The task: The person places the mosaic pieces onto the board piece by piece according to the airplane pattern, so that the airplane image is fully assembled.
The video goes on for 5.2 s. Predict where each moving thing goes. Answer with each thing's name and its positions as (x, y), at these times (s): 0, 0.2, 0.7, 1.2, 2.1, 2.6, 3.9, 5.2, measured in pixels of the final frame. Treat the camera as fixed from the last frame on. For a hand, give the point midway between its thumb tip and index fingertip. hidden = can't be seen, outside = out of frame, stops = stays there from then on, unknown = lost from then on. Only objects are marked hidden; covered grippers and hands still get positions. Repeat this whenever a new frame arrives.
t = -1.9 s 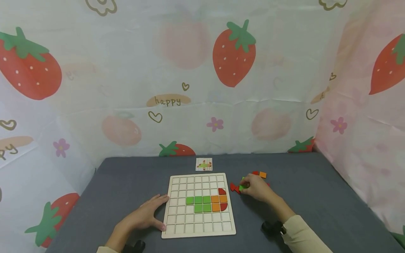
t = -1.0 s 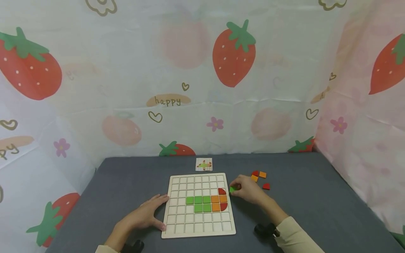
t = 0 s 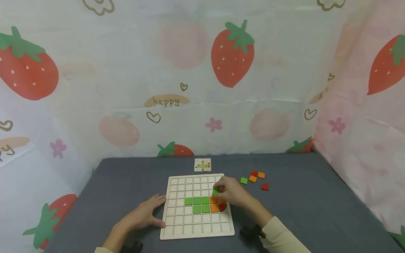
green square tile: (215, 192) (212, 191) (202, 193) (194, 199) (187, 207) stops
right hand: (210, 188) (206, 187) (198, 188) (190, 195) (184, 204) (184, 205) (186, 202) (221, 179)

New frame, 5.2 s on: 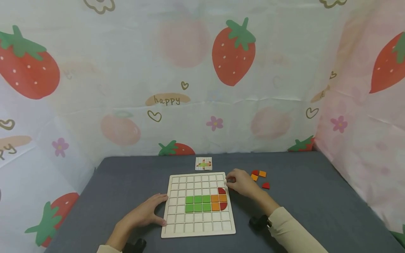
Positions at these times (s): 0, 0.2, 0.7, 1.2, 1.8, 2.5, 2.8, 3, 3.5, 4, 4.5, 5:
green square tile: (245, 179) (245, 179) (245, 179) (245, 179) (244, 179) (243, 179) (243, 178) (242, 179) (239, 179) (232, 182) (224, 186) (214, 190)
right hand: (222, 178) (225, 177) (233, 173) (236, 174) (238, 174) (237, 177) (237, 177) (236, 177) (232, 176) (226, 178) (218, 182) (209, 187)

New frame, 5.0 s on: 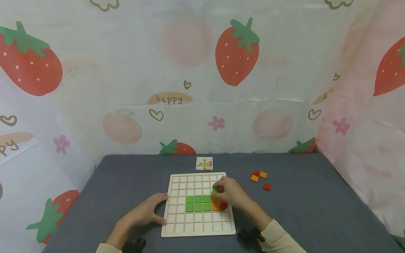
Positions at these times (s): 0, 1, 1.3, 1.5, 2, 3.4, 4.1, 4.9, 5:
green square tile: (215, 190) (198, 198) (192, 200) (189, 202) (184, 204) (180, 207) stops
right hand: (209, 187) (194, 193) (189, 196) (187, 197) (181, 199) (178, 203) (176, 200) (199, 183) (203, 181)

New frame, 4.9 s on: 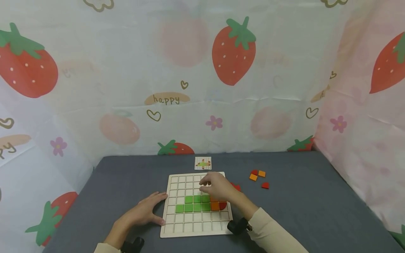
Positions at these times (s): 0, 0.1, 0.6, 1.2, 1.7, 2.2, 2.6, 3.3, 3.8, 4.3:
red quarter-circle tile: (265, 186) (265, 186) (265, 186) hidden hidden hidden (263, 184) (263, 185) (263, 185) (255, 183)
right hand: (198, 183) (201, 181) (222, 175) (241, 174) (250, 176) (254, 180) (255, 182) (257, 183) (255, 183) (248, 182)

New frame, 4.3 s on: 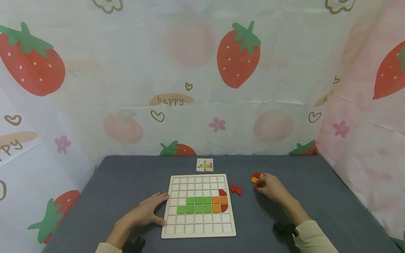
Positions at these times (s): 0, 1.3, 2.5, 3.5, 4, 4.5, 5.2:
red quarter-circle tile: (258, 186) (228, 184) (202, 187) (184, 198) (181, 200) stops
right hand: (250, 184) (223, 181) (198, 184) (182, 194) (180, 197) stops

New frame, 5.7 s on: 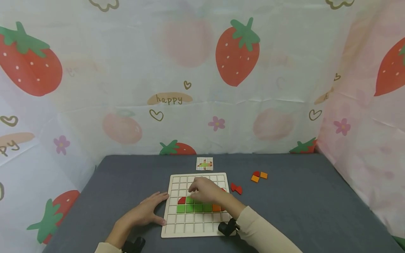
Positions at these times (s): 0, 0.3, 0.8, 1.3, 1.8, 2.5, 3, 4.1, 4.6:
red quarter-circle tile: (234, 187) (234, 187) (234, 187) (234, 187) (233, 185) (234, 184) (233, 182) (227, 180) (215, 184)
right hand: (189, 190) (197, 182) (218, 176) (228, 181) (226, 184) (227, 183) (227, 181) (221, 179) (210, 182)

